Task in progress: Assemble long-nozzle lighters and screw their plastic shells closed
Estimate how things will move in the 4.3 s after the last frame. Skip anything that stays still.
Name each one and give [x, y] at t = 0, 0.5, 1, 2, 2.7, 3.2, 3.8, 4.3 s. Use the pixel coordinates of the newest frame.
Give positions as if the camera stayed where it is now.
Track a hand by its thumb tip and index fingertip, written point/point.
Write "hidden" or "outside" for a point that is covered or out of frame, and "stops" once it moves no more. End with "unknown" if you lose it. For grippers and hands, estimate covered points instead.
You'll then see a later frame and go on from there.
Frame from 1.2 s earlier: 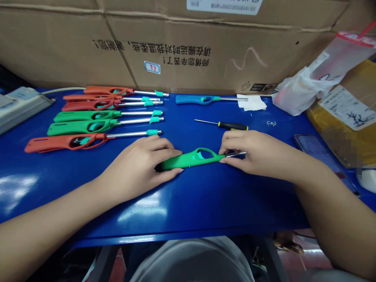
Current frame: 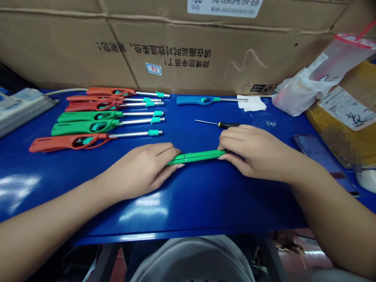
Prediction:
green long-nozzle lighter: [200, 156] [200, 158] [203, 152] [197, 160] [199, 158] [195, 163] [198, 162] [198, 153]
left hand: [181, 165]/[182, 159] [182, 167]/[181, 165] [186, 163]/[189, 153] [185, 171]/[192, 161] [185, 169]/[193, 155] [188, 174]/[195, 163] [187, 173]/[192, 163] [177, 159]/[184, 150]
right hand: [221, 155]/[224, 158] [210, 167]/[207, 155] [209, 154]/[212, 153] [200, 163]/[202, 160] [199, 167]/[192, 153] [197, 169]/[189, 158] [206, 166]/[196, 161] [213, 158]/[213, 158]

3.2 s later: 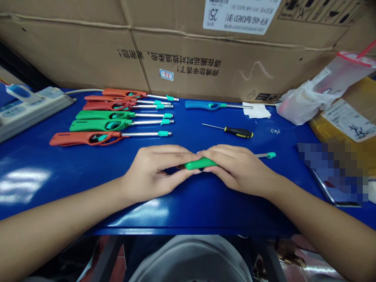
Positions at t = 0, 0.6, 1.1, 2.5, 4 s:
green long-nozzle lighter: [204, 163] [209, 163] [210, 153] [209, 152] [216, 153]
black and yellow screwdriver: [231, 131] [231, 131] [231, 131] [231, 131] [304, 94]
left hand: [198, 172]/[206, 163] [196, 172]/[202, 163] [188, 159]/[195, 151] [189, 150]/[190, 151] [190, 162]/[195, 149]
right hand: [205, 169]/[198, 159] [214, 167]/[204, 162] [220, 160]/[219, 160] [217, 158]/[222, 154] [283, 96]/[284, 95]

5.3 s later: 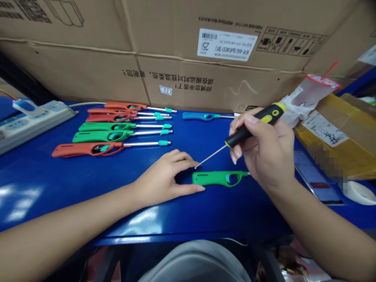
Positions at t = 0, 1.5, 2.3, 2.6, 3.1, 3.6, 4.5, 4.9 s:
green long-nozzle lighter: [223, 179] [214, 174] [218, 175] [220, 177] [217, 177] [215, 177] [222, 178] [220, 178]
black and yellow screwdriver: [244, 133] [231, 146] [237, 145] [235, 151] [231, 153] [225, 153] [222, 152] [220, 153]
left hand: [202, 190]/[203, 167] [191, 172]/[193, 172] [200, 191]/[203, 170] [203, 190]/[206, 174] stops
right hand: [240, 113]/[242, 127] [222, 139]/[224, 144] [229, 132]/[227, 146] [218, 144]/[221, 157] [206, 157]/[217, 160] [202, 165]/[207, 143] [214, 164]/[207, 132] [216, 162]/[206, 123]

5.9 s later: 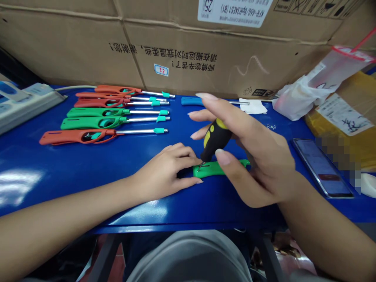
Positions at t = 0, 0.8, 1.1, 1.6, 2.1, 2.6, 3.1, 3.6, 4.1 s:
green long-nozzle lighter: [216, 168] [228, 165] [228, 167] [227, 164] [218, 168] [216, 169] [228, 165] [217, 168] [227, 164]
black and yellow screwdriver: [214, 141] [223, 146] [218, 147] [219, 149] [216, 146] [215, 147] [214, 148] [214, 139] [215, 147]
right hand: [213, 156]/[190, 120] [206, 154]/[201, 133] [214, 161]/[193, 118] [204, 156]/[197, 138] [223, 157]/[198, 130] [208, 159]/[195, 136] [202, 158]/[194, 135] [215, 155]/[195, 116] [211, 158]/[196, 139]

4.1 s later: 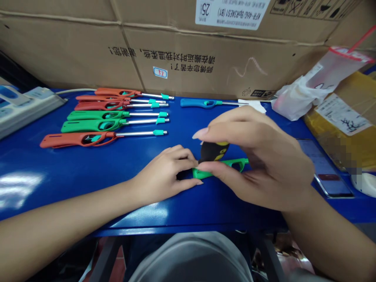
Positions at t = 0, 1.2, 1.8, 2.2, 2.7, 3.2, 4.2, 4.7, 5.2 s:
green long-nozzle lighter: [226, 165] [222, 169] [211, 166] [207, 167] [200, 152] [190, 147] [195, 147] stops
black and yellow screwdriver: [211, 150] hidden [229, 114] [214, 128] [217, 125] stops
left hand: [202, 181]/[202, 171] [201, 178]/[204, 170] [181, 174]/[189, 164] [189, 176]/[195, 161] [175, 154]/[185, 147] [178, 148]/[180, 144] [184, 149]/[182, 145] stops

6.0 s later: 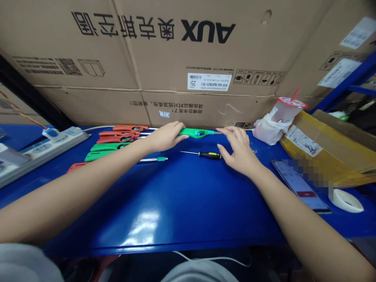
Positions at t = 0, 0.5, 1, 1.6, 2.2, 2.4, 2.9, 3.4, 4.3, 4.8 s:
red long-nozzle lighter: [79, 167] [79, 167] [79, 167] [123, 162] [166, 181] [197, 183] [186, 182] [187, 182] [191, 181] [192, 182]
red lighter shell half: hidden hidden hidden hidden hidden hidden [179, 184] [185, 185] [189, 167] [187, 168]
right hand: [218, 146]/[213, 135] [208, 160]/[202, 152] [213, 159]/[202, 154] [218, 156]/[209, 151] [202, 185]/[204, 179] [208, 189]/[213, 181] [200, 199]/[201, 184] [202, 197]/[202, 186] [203, 175]/[206, 171] [203, 199]/[207, 186]

